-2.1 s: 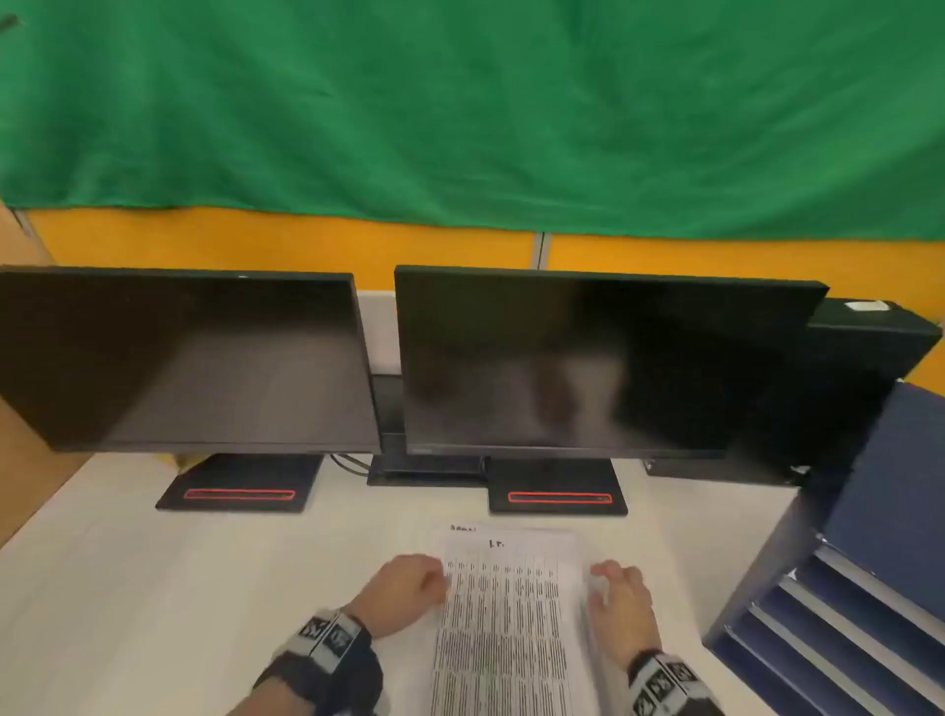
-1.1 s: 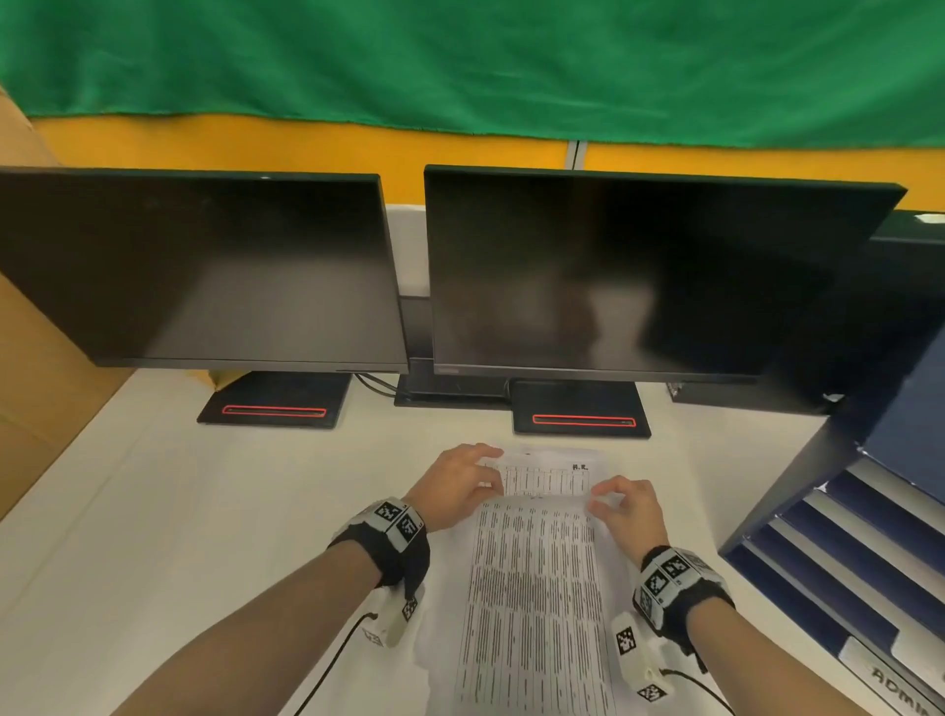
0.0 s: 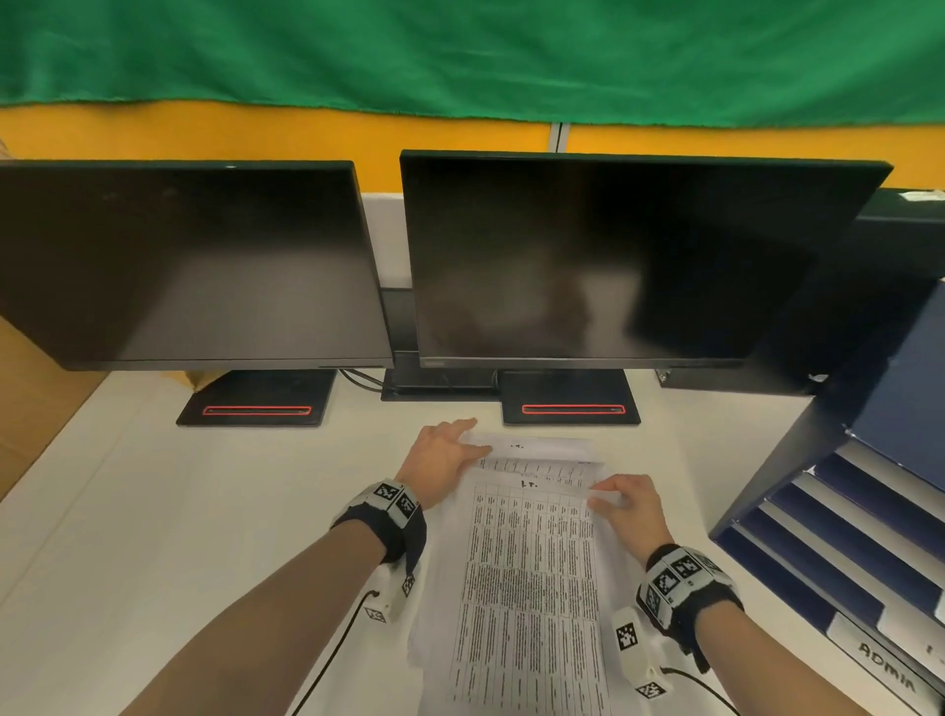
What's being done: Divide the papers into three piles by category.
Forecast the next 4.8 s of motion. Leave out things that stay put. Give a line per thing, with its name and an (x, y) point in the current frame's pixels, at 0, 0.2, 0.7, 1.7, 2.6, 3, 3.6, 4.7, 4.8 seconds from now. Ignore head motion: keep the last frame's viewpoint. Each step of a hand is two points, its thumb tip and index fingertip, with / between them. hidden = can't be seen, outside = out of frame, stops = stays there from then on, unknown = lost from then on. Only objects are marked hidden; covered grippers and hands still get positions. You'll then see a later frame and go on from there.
left hand: (475, 461)/(490, 447) (483, 471)/(493, 470) (462, 461)/(462, 455) (463, 466)/(462, 450) (459, 453)/(468, 446) (462, 458)/(461, 443) (467, 469)/(469, 474) (472, 472)/(467, 449) (473, 471)/(467, 443)

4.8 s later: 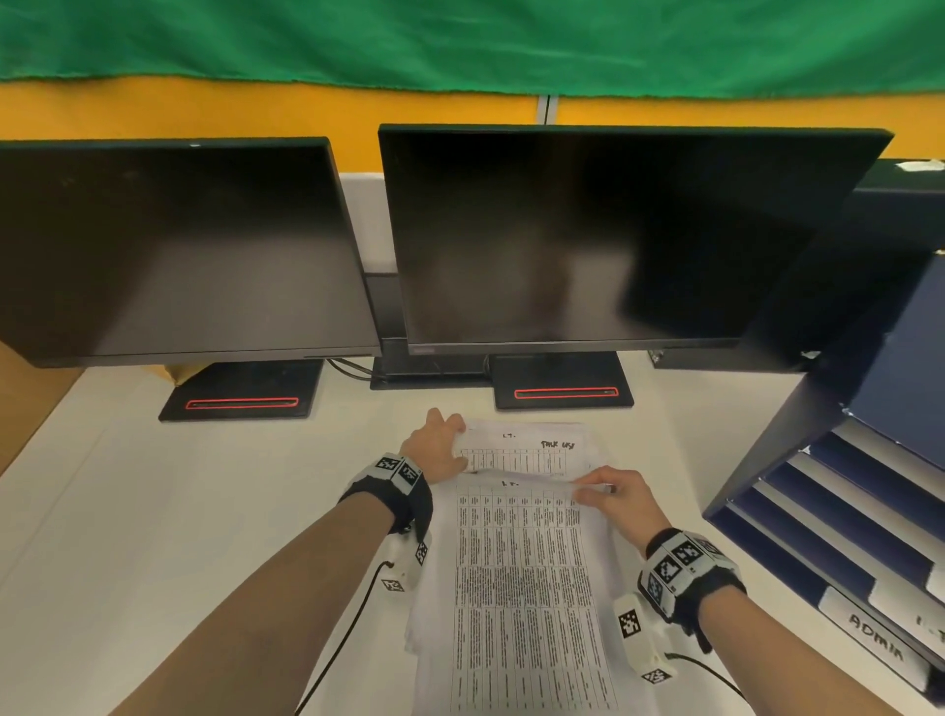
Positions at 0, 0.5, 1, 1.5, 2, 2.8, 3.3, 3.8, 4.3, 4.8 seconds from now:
stack of printed papers: (517, 579) (518, 579) (520, 580) (520, 577) (521, 581) (537, 584) (537, 584) (516, 572) stops
bunch of printed I.T. sheets: (523, 586) (522, 587) (525, 586) (525, 583) (525, 585) (549, 592) (525, 569) (284, 584) (286, 567) (301, 565)
printed sheet marked I.T.: hidden hidden (517, 447) (525, 446) (479, 407) (495, 567) (468, 562) (249, 583) (263, 558) (270, 556)
left hand: (466, 459)/(459, 430) (465, 452)/(466, 451) (448, 434)/(450, 425) (462, 434)/(452, 444) (404, 338)/(411, 338) (465, 464)/(470, 465) (426, 456)/(420, 474) (199, 484)/(211, 482) (212, 470)/(223, 474) (266, 458)/(245, 428)
right hand: (571, 493)/(569, 489) (573, 495)/(573, 490) (576, 489)/(574, 483) (576, 483)/(575, 476) (573, 486)/(575, 486) (580, 477)/(573, 477) (585, 454)/(571, 472) (581, 490)/(575, 471) stops

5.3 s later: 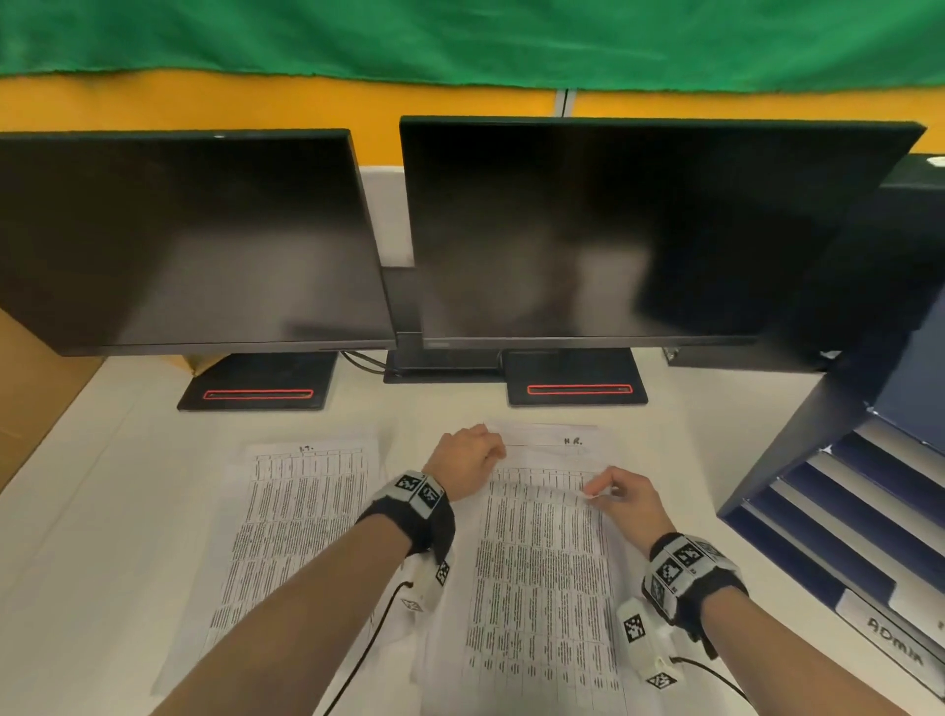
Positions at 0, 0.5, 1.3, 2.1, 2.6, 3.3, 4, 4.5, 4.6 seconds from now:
left hand: (494, 450)/(501, 454) (496, 471)/(507, 450) (477, 443)/(479, 432) (497, 448)/(495, 434) (482, 431)/(486, 431) (467, 448)/(468, 434) (508, 437)/(509, 443) (500, 443)/(499, 441) (504, 448)/(500, 443)
right hand: (589, 502)/(589, 498) (595, 505)/(595, 503) (592, 497)/(588, 491) (592, 498)/(588, 496) (606, 495)/(610, 466) (598, 501)/(598, 499) stops

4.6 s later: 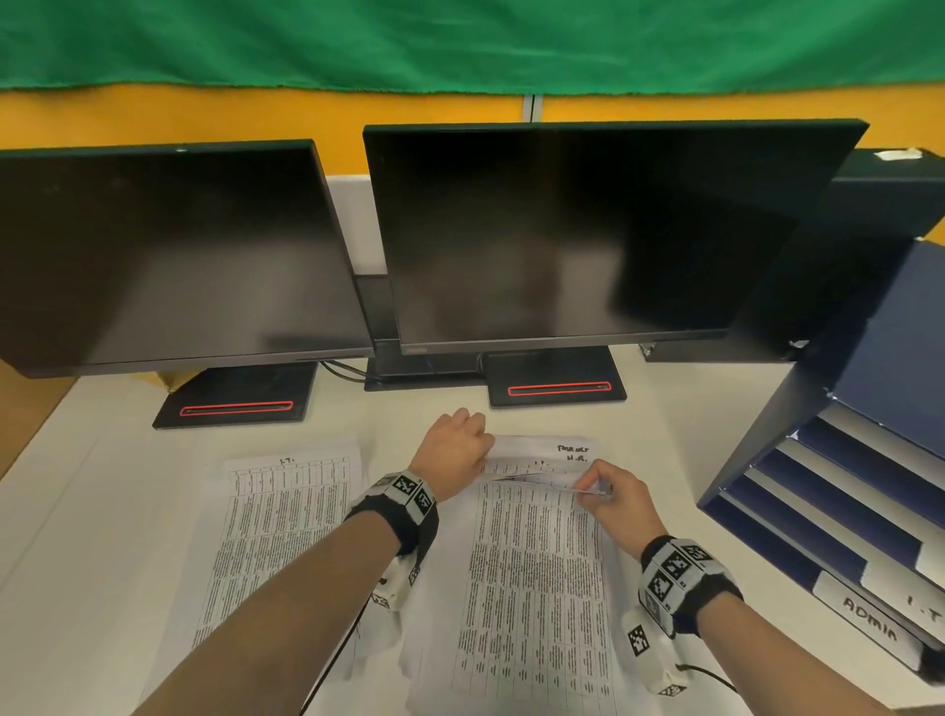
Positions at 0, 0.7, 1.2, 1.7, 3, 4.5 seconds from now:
printed sheet marked I.T.: (520, 465) (536, 434) (308, 450) (295, 534) stops
left hand: (485, 451)/(481, 445) (487, 408)/(484, 408) (245, 361)/(239, 371) (357, 419)/(347, 392) (498, 465)/(496, 468) (468, 461)/(482, 460)
right hand: (580, 495)/(580, 494) (591, 488)/(596, 484) (588, 489)/(591, 489) (579, 493)/(565, 476) (572, 502)/(558, 495) (583, 492)/(570, 490)

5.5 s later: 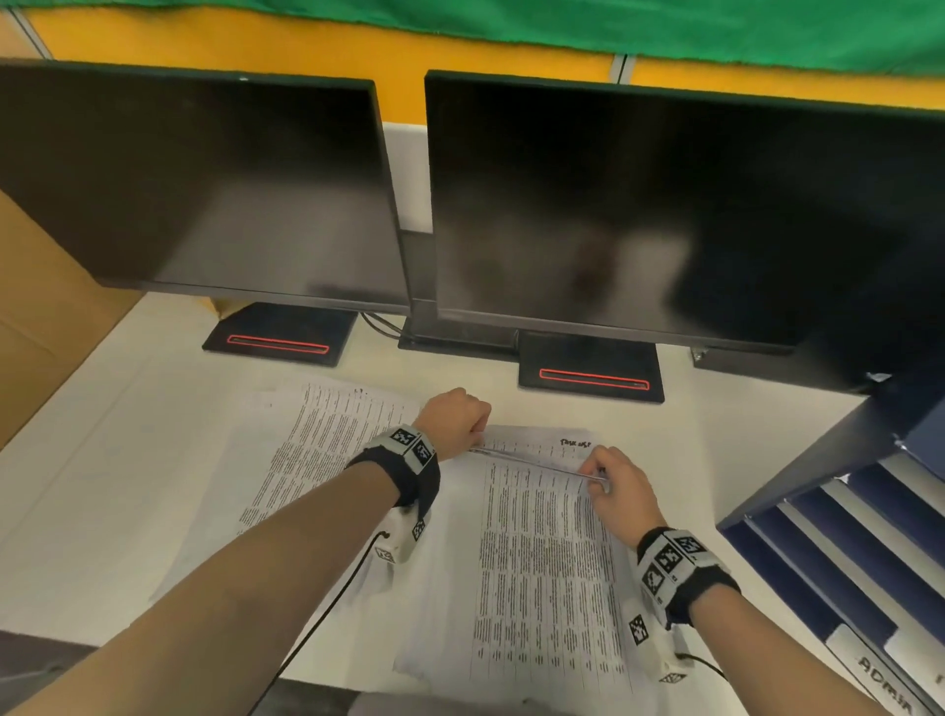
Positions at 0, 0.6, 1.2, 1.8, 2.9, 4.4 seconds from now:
left hand: (481, 431)/(477, 429) (489, 426)/(490, 430) (489, 455)/(494, 420) (489, 430)/(484, 429) (476, 441)/(476, 440) (472, 449)/(466, 438)

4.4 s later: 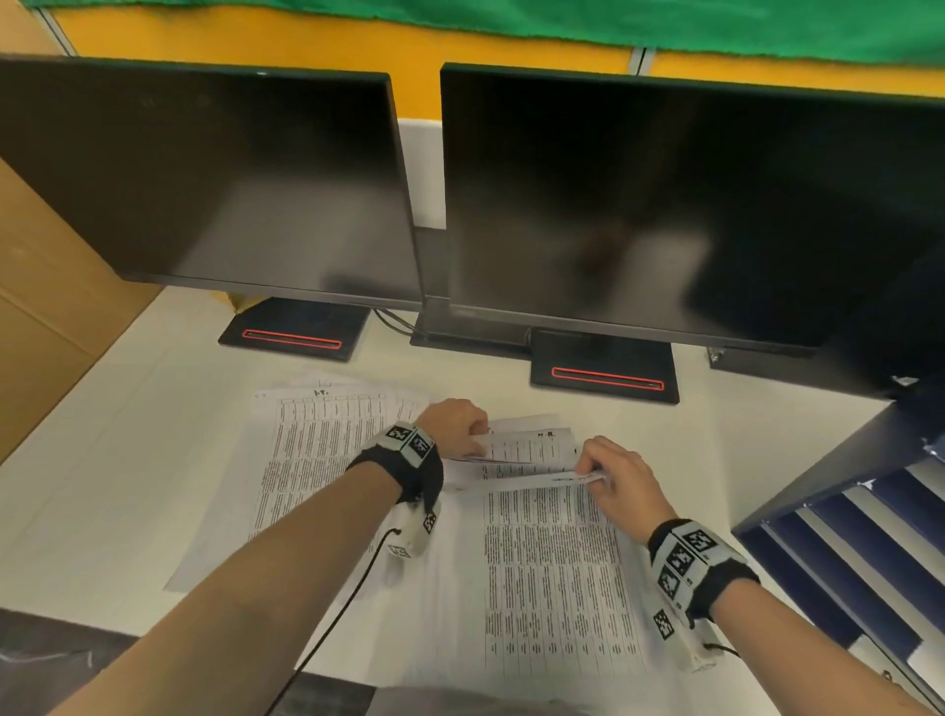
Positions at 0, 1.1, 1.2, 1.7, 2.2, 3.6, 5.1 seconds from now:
printed sheet marked I.T.: hidden hidden (531, 433) (531, 433) (531, 433) (535, 438) (307, 476)
left hand: (483, 447)/(477, 436) (516, 433)/(516, 440) (487, 413)/(498, 413) (483, 439)/(478, 439) (475, 427)/(476, 434) (485, 425)/(470, 423) (402, 455)/(361, 419)
right hand: (598, 480)/(583, 479) (598, 476)/(584, 475) (599, 477)/(583, 477) (595, 477)/(580, 475) (597, 487)/(579, 485) (605, 485)/(587, 482) (614, 481)/(602, 481)

